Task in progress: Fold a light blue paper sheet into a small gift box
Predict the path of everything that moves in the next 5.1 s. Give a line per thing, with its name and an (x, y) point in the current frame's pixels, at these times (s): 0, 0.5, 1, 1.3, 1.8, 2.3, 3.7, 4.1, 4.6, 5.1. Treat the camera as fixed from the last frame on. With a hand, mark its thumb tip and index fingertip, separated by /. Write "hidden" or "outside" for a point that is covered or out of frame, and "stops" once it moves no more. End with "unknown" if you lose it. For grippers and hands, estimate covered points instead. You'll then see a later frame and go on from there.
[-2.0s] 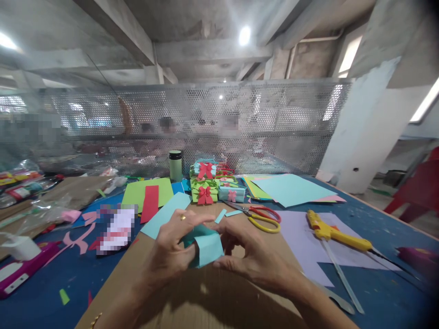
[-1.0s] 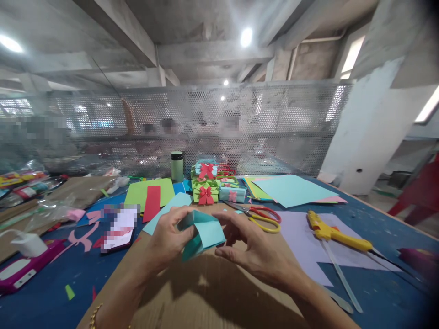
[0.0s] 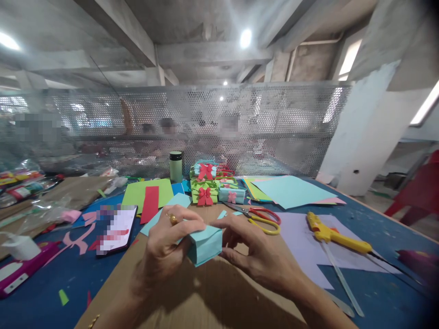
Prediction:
light blue folded paper box: (204, 244) (205, 241) (202, 243) (200, 240) (200, 243) (193, 250) (209, 203) (211, 203) (213, 204) (206, 201)
left hand: (195, 227)/(207, 230) (197, 230)/(209, 227) (199, 229)/(207, 235) (198, 224)/(206, 226) (205, 229)/(205, 226) (199, 234)/(201, 239) (199, 215)/(197, 214) (203, 221)/(196, 212) (207, 222)/(194, 213) (201, 218)/(191, 211)
right hand: (220, 249)/(211, 233) (221, 247)/(223, 250) (218, 253)/(213, 248) (215, 254)/(209, 227) (216, 246)/(213, 229) (215, 249)/(209, 227) (232, 217)/(238, 210) (239, 219)/(239, 212) (243, 222)/(240, 213) (235, 231)/(243, 213)

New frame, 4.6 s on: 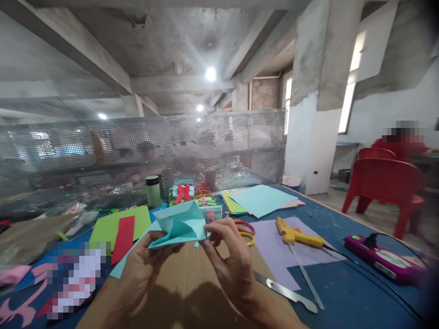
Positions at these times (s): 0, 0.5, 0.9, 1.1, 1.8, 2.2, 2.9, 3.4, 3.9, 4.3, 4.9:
light blue folded paper box: (180, 226) (176, 224) (189, 240) (190, 238) (201, 232) (189, 228) (190, 230) (189, 232) (190, 230) (187, 230) (187, 235)
left hand: (175, 245)/(165, 239) (169, 243)/(161, 237) (182, 255)/(172, 254) (177, 245)/(175, 235) (206, 252)/(203, 238) (193, 241)/(191, 254) (193, 247)/(189, 254) (193, 247)/(194, 243) (189, 247)/(192, 242) (185, 246)/(188, 239) (187, 250)/(192, 243)
right hand: (207, 239)/(203, 230) (198, 249)/(203, 230) (190, 255)/(194, 233) (189, 251)/(194, 233) (204, 243)/(203, 229) (198, 249)/(192, 236) (197, 239)/(199, 241) (195, 241)/(197, 244) (196, 242)/(200, 247) (194, 251)/(194, 252) (194, 257)/(194, 261)

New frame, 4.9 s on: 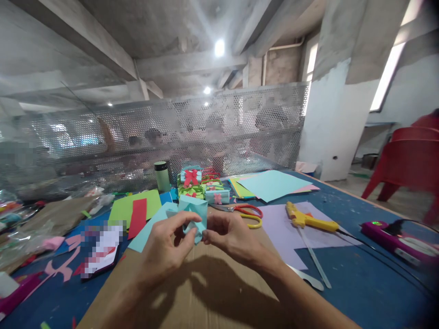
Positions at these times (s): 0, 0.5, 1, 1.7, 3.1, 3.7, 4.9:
right hand: (201, 235)/(202, 239) (203, 235)/(202, 236) (200, 237)/(202, 238) (199, 232)/(202, 237) (204, 237)/(201, 239) (199, 233)/(205, 251) (198, 234)/(206, 246)

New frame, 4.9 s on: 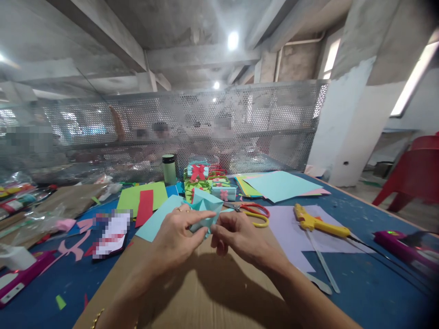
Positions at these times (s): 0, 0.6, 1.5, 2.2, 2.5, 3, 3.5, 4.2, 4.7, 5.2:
light blue folded paper box: (206, 211) (206, 211) (207, 210) (207, 213) (207, 217) (203, 206) (207, 200) (226, 219) (230, 227) (218, 229)
left hand: (205, 226)/(215, 214) (203, 227)/(214, 208) (205, 227)/(217, 209) (205, 230)/(213, 217) (203, 226)/(213, 209) (182, 199)/(175, 183) (196, 211)/(191, 211) (216, 238)/(214, 214) (218, 254)/(218, 218) (204, 234)/(204, 245)
right hand: (208, 228)/(215, 240) (208, 227)/(214, 240) (215, 232)/(220, 239) (207, 238)/(210, 240) (204, 240)/(211, 240) (214, 224)/(219, 227) (215, 217)/(218, 219) (222, 218)/(229, 216) (225, 218)/(229, 217) (215, 236)/(217, 233)

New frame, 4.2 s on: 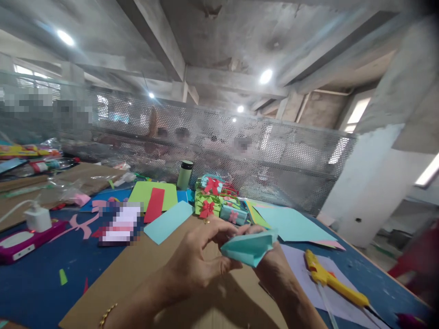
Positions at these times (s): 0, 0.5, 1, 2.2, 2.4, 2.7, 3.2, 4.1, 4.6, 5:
light blue folded paper box: (250, 247) (256, 257) (237, 254) (217, 234) (218, 235) (220, 235) (218, 236) (221, 236) (218, 235) (220, 238)
left hand: (244, 265)/(243, 238) (248, 283)/(246, 244) (223, 255)/(220, 267) (215, 230)/(212, 240) (217, 230)/(215, 239) (215, 237)/(214, 242) (211, 245)/(208, 254) (215, 247)/(211, 254) (212, 242)/(205, 253) (214, 244)/(206, 254)
right hand: (242, 244)/(248, 243) (248, 245)/(250, 245) (233, 260)/(233, 257) (216, 255)/(225, 264) (215, 256)/(230, 269) (217, 254)/(222, 264) (215, 256)/(213, 261) (216, 256)/(215, 262) (222, 256)/(218, 260) (215, 264)/(215, 263)

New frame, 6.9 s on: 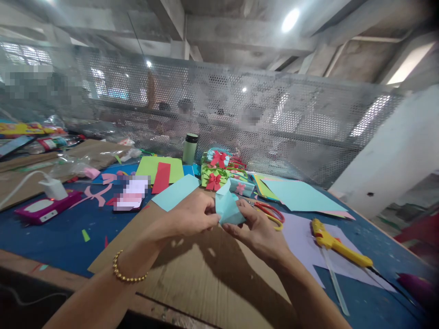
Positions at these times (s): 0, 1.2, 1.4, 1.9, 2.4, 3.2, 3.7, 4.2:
light blue folded paper box: (228, 206) (228, 203) (229, 202) (230, 199) (233, 199) (232, 197) (239, 205) (237, 209)
left hand: (218, 219)/(212, 227) (232, 228)/(221, 229) (230, 221)/(218, 226) (228, 214)/(215, 226) (221, 214)/(215, 224) (231, 220)/(228, 220) (218, 233)/(216, 232) (215, 229)/(206, 236)
right hand: (223, 224)/(232, 232) (226, 225)/(231, 190) (226, 223)/(234, 187) (230, 221)/(238, 186) (233, 219)/(232, 203) (234, 216)/(231, 201) (287, 194)/(250, 188) (261, 214)/(256, 214)

